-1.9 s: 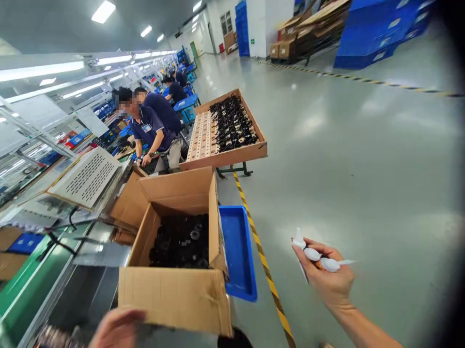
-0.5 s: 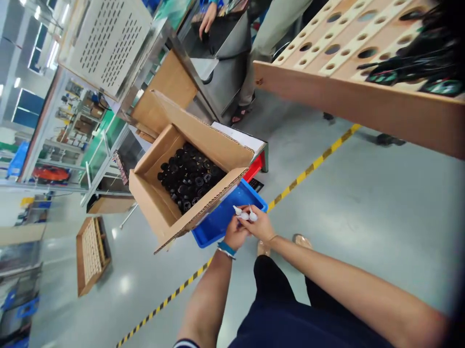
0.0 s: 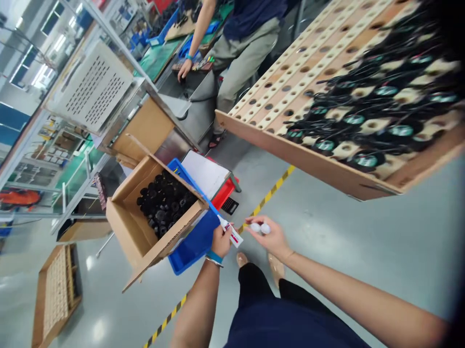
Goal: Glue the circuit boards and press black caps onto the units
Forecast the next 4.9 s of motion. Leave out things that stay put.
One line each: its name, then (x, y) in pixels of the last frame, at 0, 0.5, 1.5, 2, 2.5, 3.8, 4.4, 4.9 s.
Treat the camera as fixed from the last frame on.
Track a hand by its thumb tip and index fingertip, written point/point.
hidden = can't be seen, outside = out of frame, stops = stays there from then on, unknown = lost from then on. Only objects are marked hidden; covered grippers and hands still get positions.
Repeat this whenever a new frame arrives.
white glue bottle with long nozzle: (265, 228) (316, 192) (229, 174) (226, 176) (227, 172) hidden hidden hidden
white adhesive tube with magenta label: (232, 233) (225, 207) (216, 171) stops
small white glue bottle: (255, 226) (301, 189) (222, 172) (220, 172) (223, 171) hidden hidden hidden
right hand: (246, 226)/(252, 224) (290, 191)/(297, 190) (223, 175)/(221, 173) (221, 177)/(221, 172) (231, 179)/(233, 166) (161, 209)/(157, 204) (175, 217)/(169, 196) (172, 215)/(171, 200)

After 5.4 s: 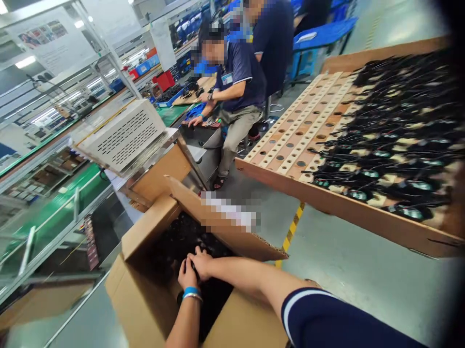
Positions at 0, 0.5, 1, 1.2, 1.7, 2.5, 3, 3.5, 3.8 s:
handful of black round caps: (191, 267) (167, 274) (417, 158) (454, 146) (421, 158) (346, 159) (345, 158) (340, 160) (328, 159)
left hand: (187, 258)/(187, 259) (155, 279)/(152, 271) outside/(423, 126) outside/(454, 124) (438, 140)/(411, 145) (367, 137)/(350, 141) (342, 144)/(327, 140) (323, 153)/(317, 148) (333, 152)/(325, 149)
right hand: (194, 281)/(190, 259) (174, 283)/(153, 269) outside/(458, 118) outside outside/(423, 140) (366, 154)/(362, 145) (380, 156)/(374, 153) (386, 160)/(378, 158) (400, 159)/(389, 158)

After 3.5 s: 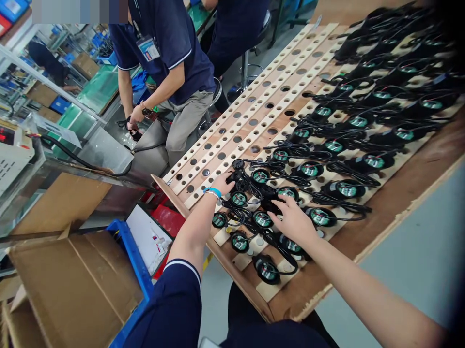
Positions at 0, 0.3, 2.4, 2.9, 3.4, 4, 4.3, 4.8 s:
white glue bottle with long nozzle: hidden hidden (173, 244) (189, 304) (336, 255) (282, 247) (277, 250) (268, 256)
handful of black round caps: (253, 187) (240, 182) stops
right hand: (270, 211)/(270, 202) (277, 216)/(276, 206) (170, 246)/(173, 243) (180, 306)/(179, 293) (348, 263)/(321, 251) (275, 248)/(278, 246) unknown

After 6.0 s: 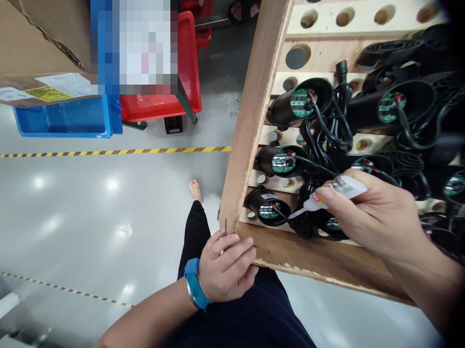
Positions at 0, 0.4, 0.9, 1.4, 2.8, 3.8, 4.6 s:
white glue bottle with long nozzle: (336, 192) (335, 193) (338, 193) (416, 177) (429, 217) (391, 224) hidden
right hand: (316, 190)/(330, 204) (312, 190)/(329, 205) (313, 188)/(330, 203) (378, 166)/(380, 187) (398, 209)/(387, 219) (368, 214)/(369, 226) unknown

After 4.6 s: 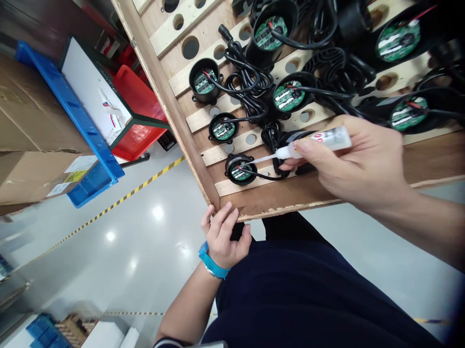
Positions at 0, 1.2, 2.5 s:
left hand: (245, 224)/(240, 212) (244, 224)/(240, 212) (216, 163)/(214, 157)

